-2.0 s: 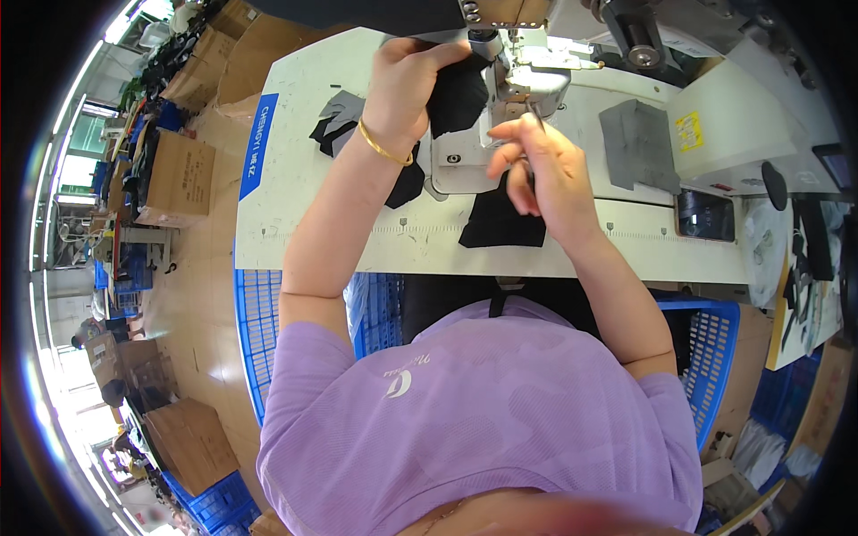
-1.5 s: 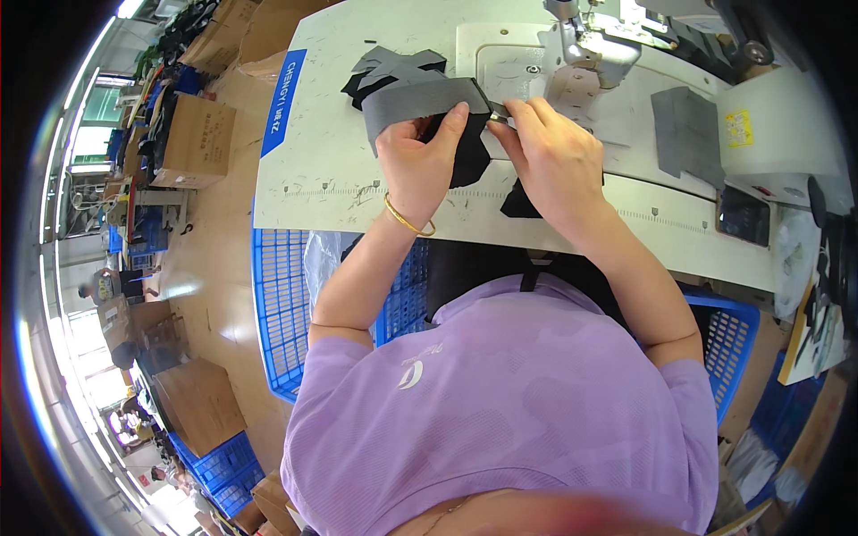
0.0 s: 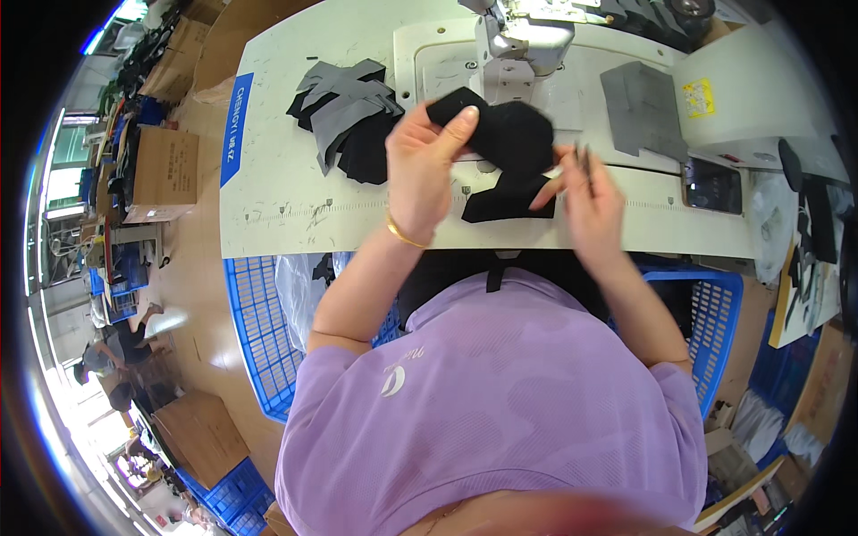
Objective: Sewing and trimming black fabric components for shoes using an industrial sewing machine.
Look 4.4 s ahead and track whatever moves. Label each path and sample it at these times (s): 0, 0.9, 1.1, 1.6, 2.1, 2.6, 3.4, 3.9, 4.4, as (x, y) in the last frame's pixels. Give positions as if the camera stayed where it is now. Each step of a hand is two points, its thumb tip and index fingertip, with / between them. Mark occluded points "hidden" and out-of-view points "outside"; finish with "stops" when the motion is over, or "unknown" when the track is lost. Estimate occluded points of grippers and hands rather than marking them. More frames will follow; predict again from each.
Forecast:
metal thread snips: (583, 163) (690, 137) (570, 106) (558, 118) (569, 134) (568, 130) (573, 134) (562, 160) (562, 87)
black fabric piece: (499, 131) (480, 157) (495, 173) (496, 185) (501, 187) (512, 192) (509, 177) (508, 175) (478, 122)
gray fabric strip: (646, 110) (610, 154) (472, 119) (448, 115) (451, 133) (455, 132) (449, 125) (445, 125) (435, 54)
left hand: (471, 109)/(472, 97) (489, 118)/(490, 117) (503, 123)/(510, 107) (512, 127)/(510, 119) (494, 120)/(505, 119) (506, 124)/(506, 123) (493, 111)/(494, 108) (490, 109)/(488, 104) (487, 52)/(481, 80)
right hand: (561, 165)/(555, 154) (640, 163)/(638, 144) (535, 115)/(539, 122) (521, 123)/(532, 130) (531, 133)/(539, 130) (531, 138)/(541, 143) (538, 132)/(539, 136) (524, 147)/(530, 146) (522, 89)/(517, 101)

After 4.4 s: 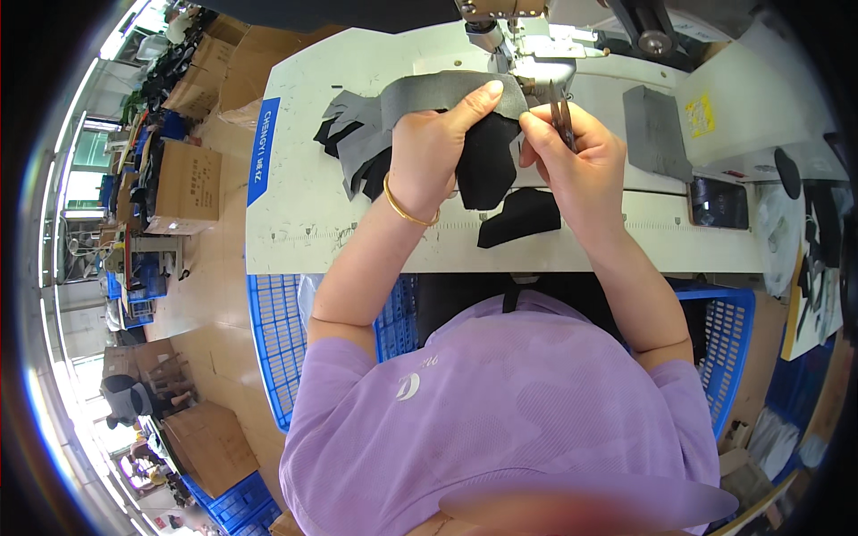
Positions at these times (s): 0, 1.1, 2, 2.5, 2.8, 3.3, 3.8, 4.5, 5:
metal thread snips: (562, 118) (557, 90) (555, 92) (558, 92) (567, 124) (539, 162) (449, 162) (462, 174) (458, 183)
black fabric piece: (485, 155) (461, 118) (467, 94) (468, 91) (469, 93) (430, 151) (419, 201) (377, 202) (419, 242)
gray fabric strip: (448, 91) (457, 44) (450, 36) (451, 35) (448, 32) (381, 101) (374, 167) (390, 294) (385, 205)
left hand: (493, 88)/(490, 114) (494, 71)/(500, 64) (488, 49)/(492, 42) (490, 48)/(495, 39) (477, 39)/(488, 37) (427, 105)/(431, 104) (413, 169)/(408, 166) (391, 224)/(396, 204) (417, 217)/(419, 206)
right hand: (526, 121)/(522, 132) (526, 92)/(517, 116) (523, 91)/(507, 97) (521, 94)/(508, 100) (559, 101)/(529, 113) (525, 162)/(528, 145) (454, 177)/(473, 166) (443, 187)/(443, 193) (435, 200)/(440, 195)

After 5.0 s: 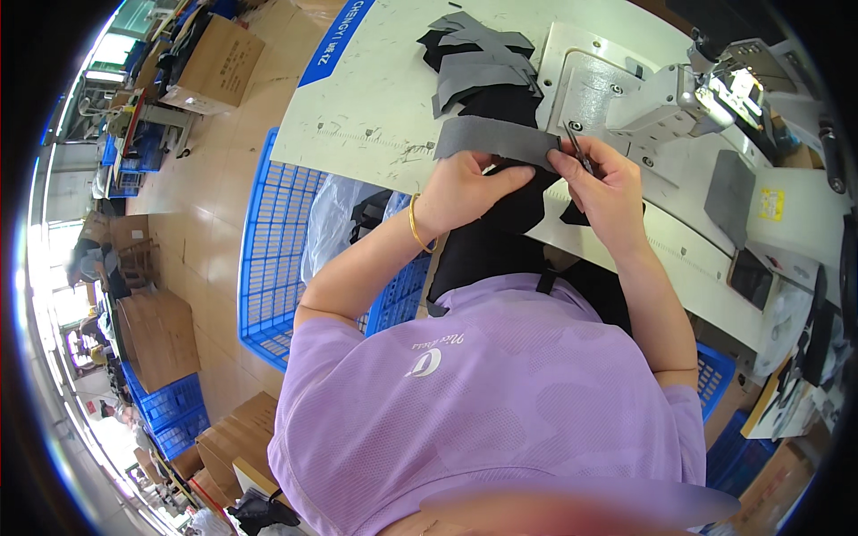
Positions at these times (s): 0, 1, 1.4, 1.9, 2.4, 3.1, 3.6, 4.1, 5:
metal thread snips: (581, 153) (465, 158) (402, 202) (424, 212) (446, 236) (482, 220) (546, 159) (560, 177) (582, 207)
black fabric piece: (516, 192) (432, 206) (411, 256) (431, 260) (444, 274) (476, 291) (490, 252) (510, 253) (516, 253)
gray fabric strip: (496, 138) (394, 177) (362, 237) (381, 235) (402, 237) (475, 252) (529, 201) (570, 167) (553, 172)
left hand: (531, 166)/(534, 156) (420, 167)/(419, 162) (375, 224)/(374, 218) (407, 233)/(409, 227) (434, 230)/(426, 228) (449, 230)/(442, 222) (490, 213)/(492, 212) (513, 204)/(511, 205) (533, 215)/(540, 211)
right hand: (553, 158)/(554, 155) (445, 166)/(442, 149) (395, 215)/(388, 208) (410, 222)/(411, 218) (434, 237)/(418, 228) (461, 225)/(461, 204) (526, 184)/(513, 170) (541, 180)/(549, 194) (550, 195)/(552, 189)

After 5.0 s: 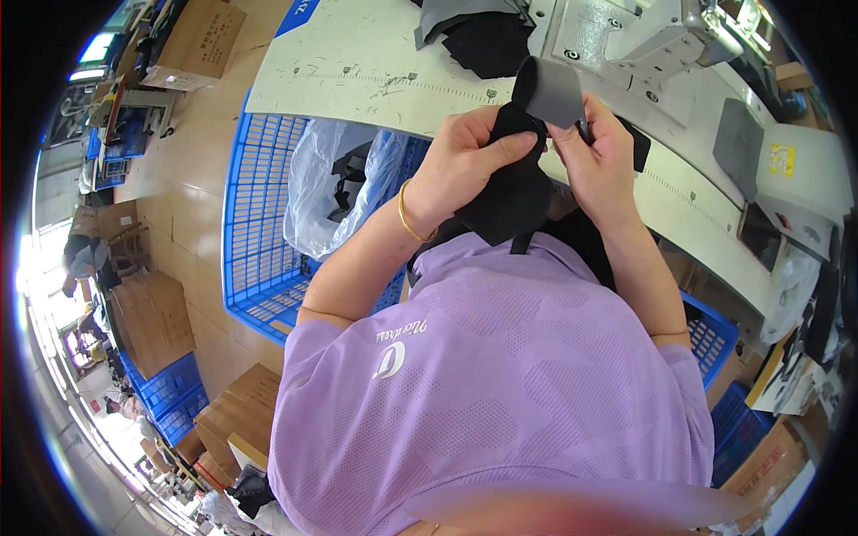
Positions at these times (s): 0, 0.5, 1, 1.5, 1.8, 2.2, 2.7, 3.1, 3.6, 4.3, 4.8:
metal thread snips: (585, 130) (573, 103) (571, 126) (582, 113) (576, 138) (564, 149) (583, 134) (582, 141) (617, 152) (646, 163) (651, 151)
black fabric piece: (511, 181) (510, 185) (506, 178) (505, 168) (508, 156) (517, 140) (509, 115) (506, 94) (508, 41) (463, 37) (463, 37)
gray fabric strip: (550, 91) (523, 72) (521, 86) (530, 78) (551, 87) (516, 137) (521, 141) (525, 123) (501, 59) (474, 4) (474, 4)
black fabric piece: (637, 147) (637, 147) (637, 147) (637, 147) (637, 147) (637, 147) (637, 147) (637, 147) (637, 147) (637, 147) (602, 137)
left hand: (529, 136)/(536, 135) (529, 138)/(541, 136) (519, 128)/(529, 127) (518, 120)/(525, 114) (491, 97)/(516, 106) (509, 124)/(520, 119) (505, 117)/(513, 100) (479, 124)/(511, 104) (460, 35)/(488, 38) (609, 145)/(622, 110) (585, 135)/(563, 109)
right hand: (548, 115)/(549, 111) (550, 110)/(544, 114) (538, 124)/(539, 125) (550, 118)/(541, 113) (546, 126)/(552, 116) (544, 145)/(550, 129) (547, 123)/(553, 110) (545, 130)/(554, 110) (556, 138)/(550, 124) (626, 155)/(631, 146) (636, 148)/(631, 141)

